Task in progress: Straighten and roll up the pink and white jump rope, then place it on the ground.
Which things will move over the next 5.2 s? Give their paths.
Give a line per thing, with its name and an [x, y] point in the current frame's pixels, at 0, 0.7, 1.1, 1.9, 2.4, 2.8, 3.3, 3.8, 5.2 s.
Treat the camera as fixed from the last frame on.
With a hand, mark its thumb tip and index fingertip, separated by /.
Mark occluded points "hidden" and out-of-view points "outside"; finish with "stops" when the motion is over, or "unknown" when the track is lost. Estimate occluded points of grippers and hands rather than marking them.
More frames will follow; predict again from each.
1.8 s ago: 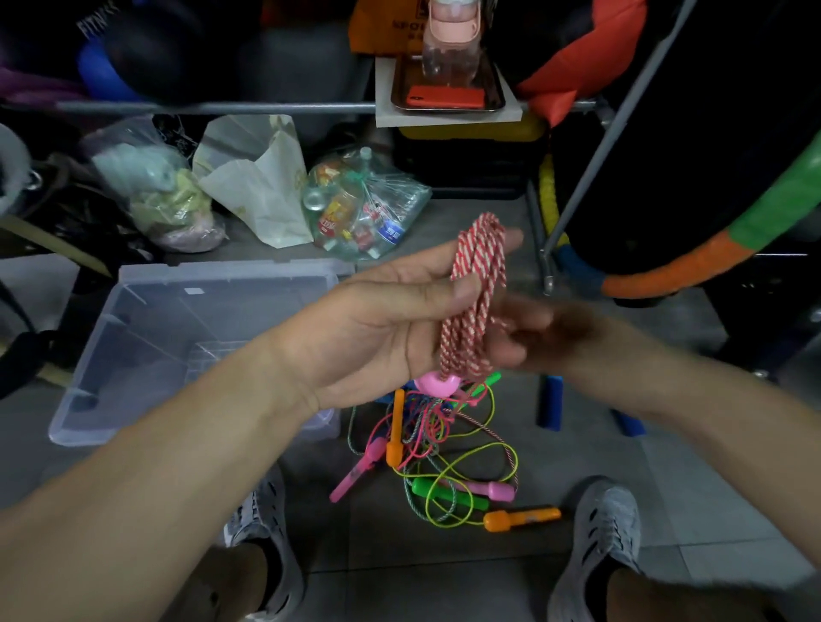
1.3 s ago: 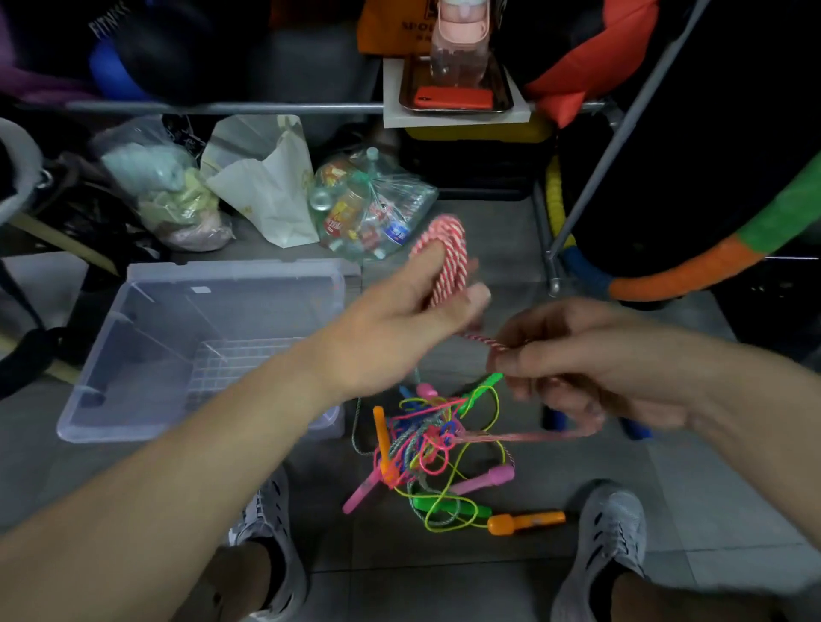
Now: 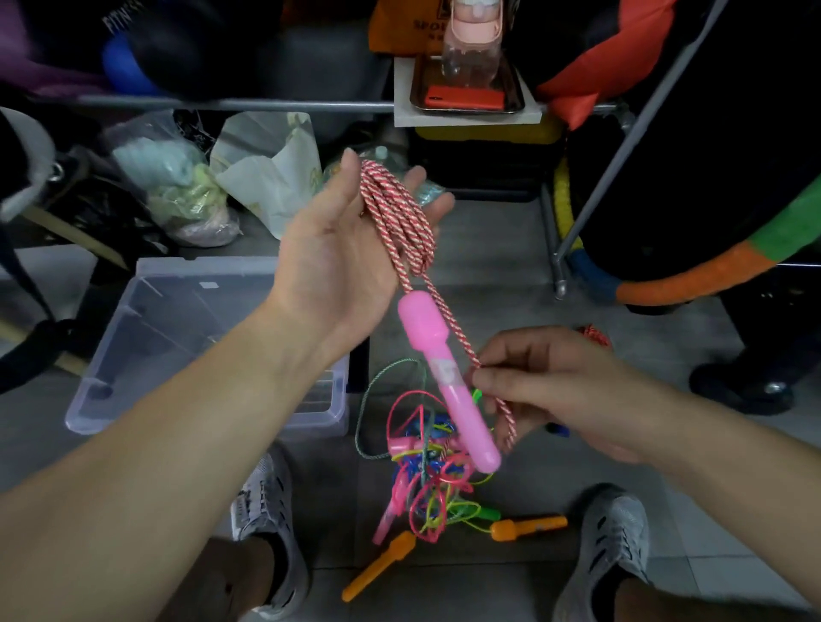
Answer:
pink and white jump rope: [410, 257] [444, 375] [483, 359] [417, 251] [458, 316] [468, 312] [428, 303] [472, 329] [471, 315]
tangled bunch of multicolored jump ropes: [430, 472] [484, 460] [475, 460] [471, 456] [486, 427] [477, 432] [508, 418] [520, 422] [499, 415]
left hand: [365, 159]/[415, 173] [515, 345]/[493, 380] [516, 336]/[536, 372] [400, 177]/[437, 188] [491, 340]/[493, 324] [499, 306]/[520, 283] [456, 318]/[452, 312] [492, 365]/[492, 358] [518, 360]/[503, 330]
right hand: [470, 383]/[472, 388] [510, 348]/[521, 327] [548, 323]/[535, 303] [480, 365]/[475, 350] [509, 373]/[512, 346] [472, 388]/[494, 388] [518, 329]/[518, 363] [525, 326]/[514, 341] [522, 324]/[512, 348]

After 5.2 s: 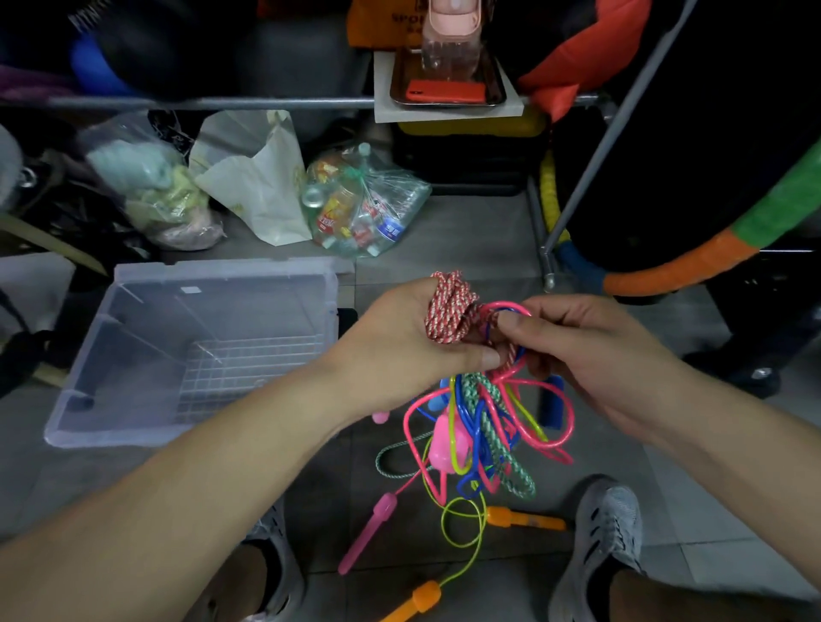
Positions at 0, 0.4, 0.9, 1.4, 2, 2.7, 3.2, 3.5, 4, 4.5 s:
pink and white jump rope: [452, 314] [439, 300] [426, 301] [413, 298] [409, 288] [418, 332] [407, 316] [391, 266] [359, 241] [438, 268]
tangled bunch of multicolored jump ropes: [481, 417] [479, 400] [469, 394] [460, 394] [472, 387] [487, 405] [500, 421] [485, 434] [472, 439] [450, 424]
left hand: [500, 359]/[486, 328] [474, 341]/[463, 307] [462, 333]/[456, 299] [455, 309]/[443, 282] [460, 301]/[434, 288] [466, 382]/[440, 343] [438, 362]/[429, 327] [421, 280]/[412, 265] [382, 229]/[377, 220] [460, 273]/[461, 258]
right hand: [503, 322]/[494, 346] [510, 301]/[501, 317] [505, 309]/[527, 303] [459, 400]/[475, 371] [465, 380]/[490, 336] [502, 388]/[484, 319] [536, 434]/[479, 341] [485, 468]/[466, 390] [502, 431]/[483, 394] [472, 384]/[465, 343]

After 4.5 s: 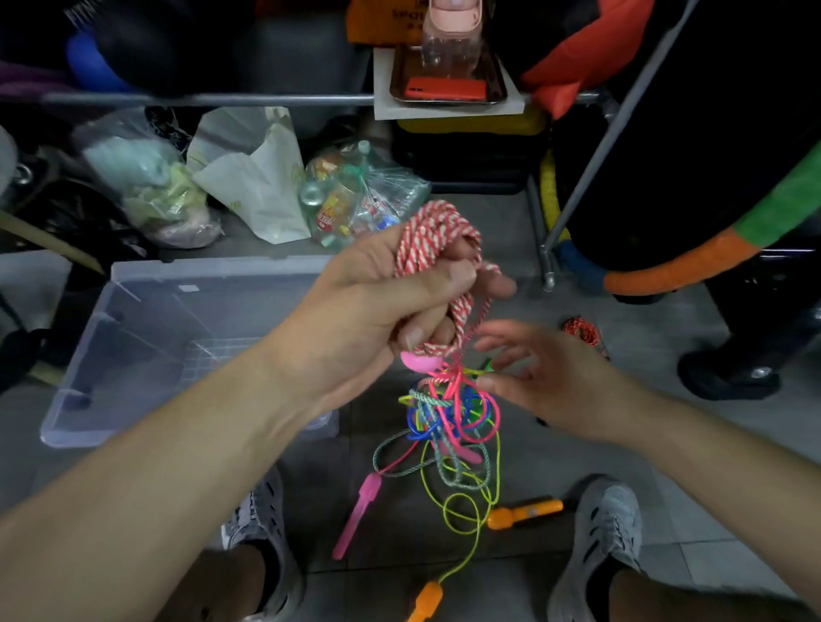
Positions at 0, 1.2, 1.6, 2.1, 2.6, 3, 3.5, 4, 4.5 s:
pink and white jump rope: [440, 267] [422, 273] [456, 312] [433, 288] [428, 276] [396, 269] [429, 281] [434, 299] [425, 313]
tangled bunch of multicolored jump ropes: [452, 426] [458, 410] [465, 427] [465, 420] [449, 427] [457, 412] [442, 440] stops
left hand: [463, 272]/[463, 257] [454, 307]/[425, 277] [499, 363]/[488, 322] [481, 319]/[459, 309] [478, 312]/[451, 293] [452, 278]/[426, 275] [480, 297]/[456, 285] [480, 315]/[462, 324] [468, 325]/[452, 323]
right hand: [473, 384]/[466, 342] [487, 306]/[504, 331] [500, 299]/[488, 319] [476, 372]/[478, 350] [477, 398]/[491, 376] [480, 382]/[500, 360] [455, 384]/[465, 380] [488, 340]/[491, 343] [504, 321]/[505, 323]

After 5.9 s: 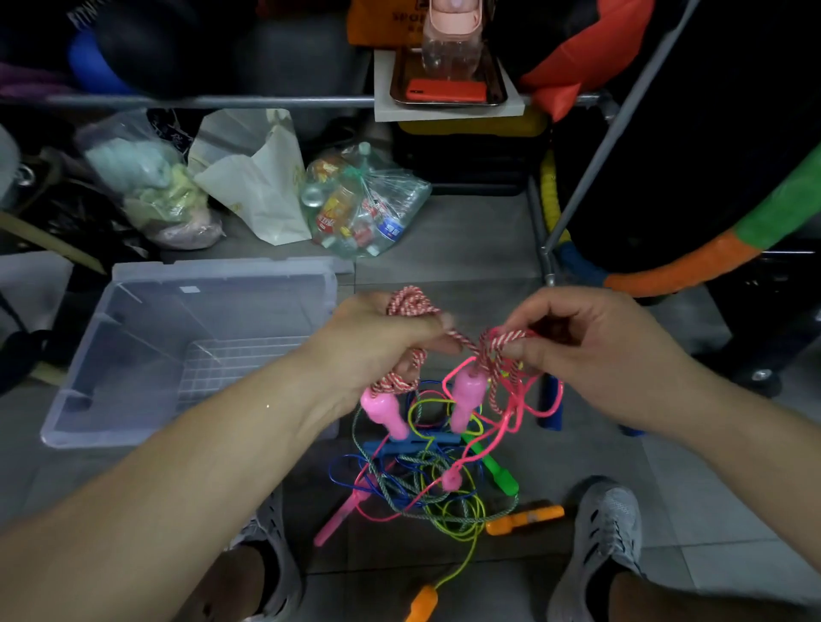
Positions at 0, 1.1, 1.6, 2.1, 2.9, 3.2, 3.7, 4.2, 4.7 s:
pink and white jump rope: [413, 336] [370, 281] [415, 288] [453, 284] [447, 293] [421, 279] [425, 287] [451, 328] [412, 271]
tangled bunch of multicolored jump ropes: [439, 462] [432, 453] [429, 459] [425, 469] [423, 476] stops
left hand: [454, 321]/[440, 332] [396, 270]/[388, 264] [435, 270]/[424, 256] [482, 287]/[469, 275] [491, 312]/[474, 296] [467, 264]/[448, 273] [461, 324]/[460, 278] [484, 308]/[463, 328] [425, 238]/[459, 222]
right hand: [502, 349]/[502, 343] [522, 363]/[518, 361] [497, 415]/[521, 419] [464, 370]/[473, 383] [515, 285]/[502, 315] [492, 350]/[490, 364] [458, 380]/[469, 376] [520, 280]/[514, 266] [475, 345]/[470, 372]

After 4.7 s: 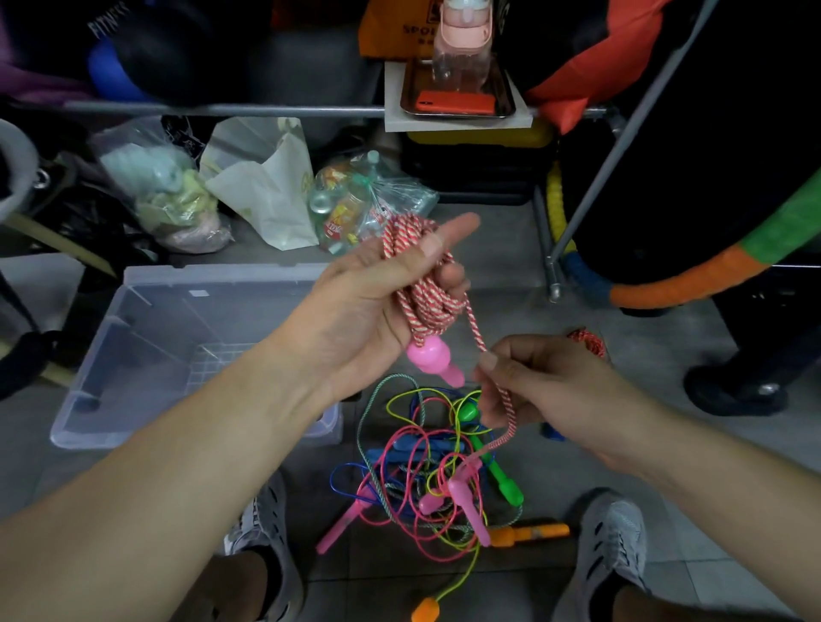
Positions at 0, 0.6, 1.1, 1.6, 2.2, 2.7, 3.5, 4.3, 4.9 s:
pink and white jump rope: [423, 282] [469, 350] [426, 268] [473, 337] [434, 287] [489, 399] [503, 369] [462, 337] [538, 413]
left hand: [438, 250]/[470, 234] [494, 343]/[537, 351] [471, 297]/[457, 296] [497, 331]/[528, 331] [463, 278]/[472, 288] [516, 423]/[524, 407] [499, 391]/[500, 369] [464, 318]/[450, 341] [536, 384]/[527, 412]
right hand: [484, 356]/[478, 382] [527, 319]/[525, 350] [489, 418]/[512, 435] [546, 296]/[540, 320] [487, 398]/[489, 409] [523, 385]/[487, 304] [516, 335]/[497, 321] [545, 398]/[536, 392] [561, 283]/[543, 264]

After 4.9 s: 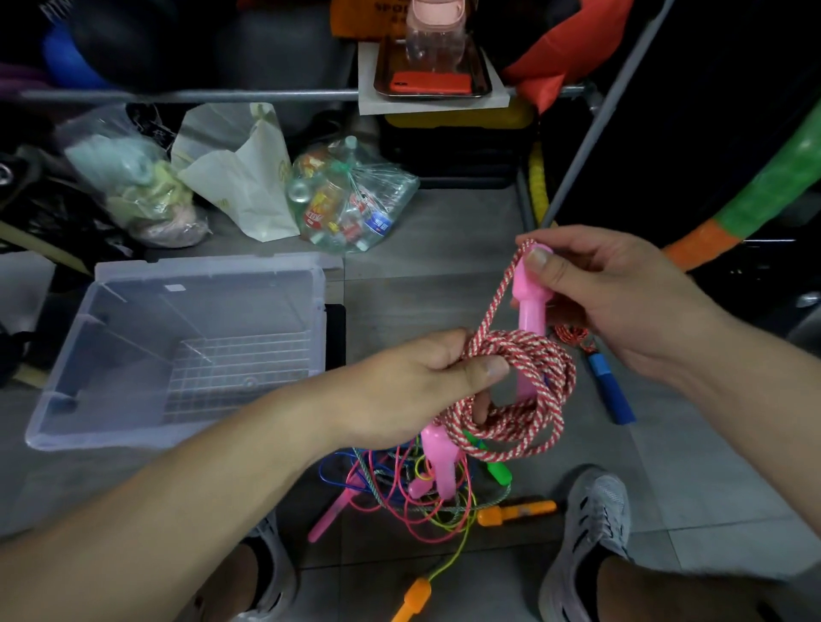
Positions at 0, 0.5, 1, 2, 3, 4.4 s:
pink and white jump rope: [511, 391] [509, 401] [464, 329] [483, 326] [500, 318] [477, 324]
left hand: [507, 362]/[500, 391] [513, 376]/[488, 393] [467, 304]/[448, 326] [469, 303]/[468, 322] [420, 267]/[423, 268] [479, 340]/[473, 293]
right hand: [531, 260]/[514, 242] [512, 255]/[509, 255] [451, 365]/[442, 334] [498, 304]/[474, 262] [508, 301]/[492, 271] [493, 303]/[481, 265]

